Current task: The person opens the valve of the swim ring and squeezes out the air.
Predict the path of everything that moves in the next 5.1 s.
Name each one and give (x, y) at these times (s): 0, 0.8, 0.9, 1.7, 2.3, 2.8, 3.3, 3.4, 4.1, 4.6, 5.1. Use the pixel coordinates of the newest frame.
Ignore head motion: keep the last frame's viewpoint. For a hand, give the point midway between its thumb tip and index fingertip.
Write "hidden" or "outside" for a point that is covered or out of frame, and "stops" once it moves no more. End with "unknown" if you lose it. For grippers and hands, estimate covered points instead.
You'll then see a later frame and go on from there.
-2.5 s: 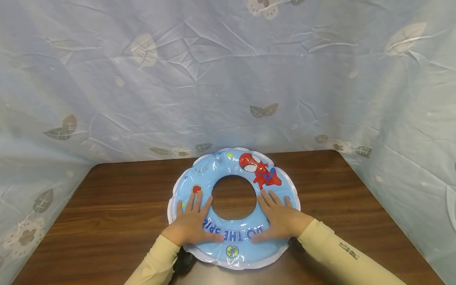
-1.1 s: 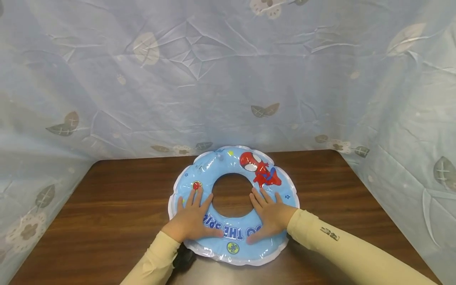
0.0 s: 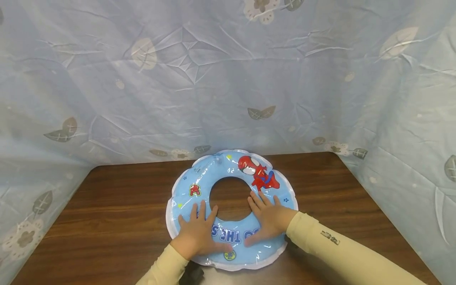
blue Spider-Man swim ring: (232, 207) (230, 210) (230, 212) (226, 206) (226, 210) (226, 212) (229, 217) stops
left hand: (223, 225) (213, 222) (211, 222) (201, 205) (217, 217) (216, 221) (218, 227) (218, 227) (228, 201) (243, 182) (244, 185)
right hand: (245, 218) (254, 199) (254, 199) (252, 207) (249, 215) (248, 216) (247, 202) (247, 204) (247, 210) stops

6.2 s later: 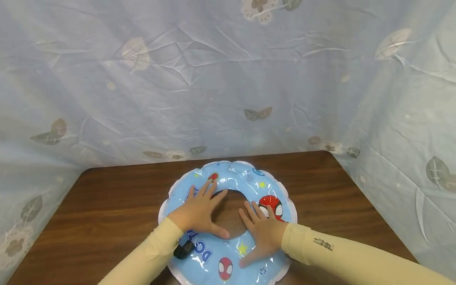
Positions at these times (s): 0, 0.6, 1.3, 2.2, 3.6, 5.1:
left hand: (228, 209) (215, 230) unknown
right hand: (238, 234) (238, 233) (248, 235) (247, 237) (249, 203) (248, 207)

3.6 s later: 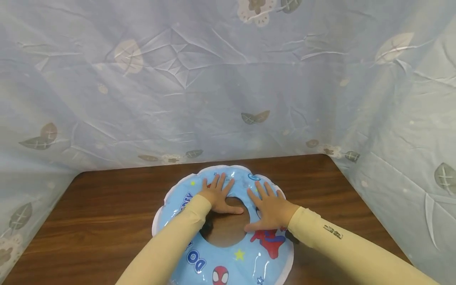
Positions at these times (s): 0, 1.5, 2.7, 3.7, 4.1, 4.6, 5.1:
left hand: (237, 192) (209, 231) unknown
right hand: (246, 208) (246, 213) (239, 240) (237, 259) (236, 259) (236, 258) (248, 238)

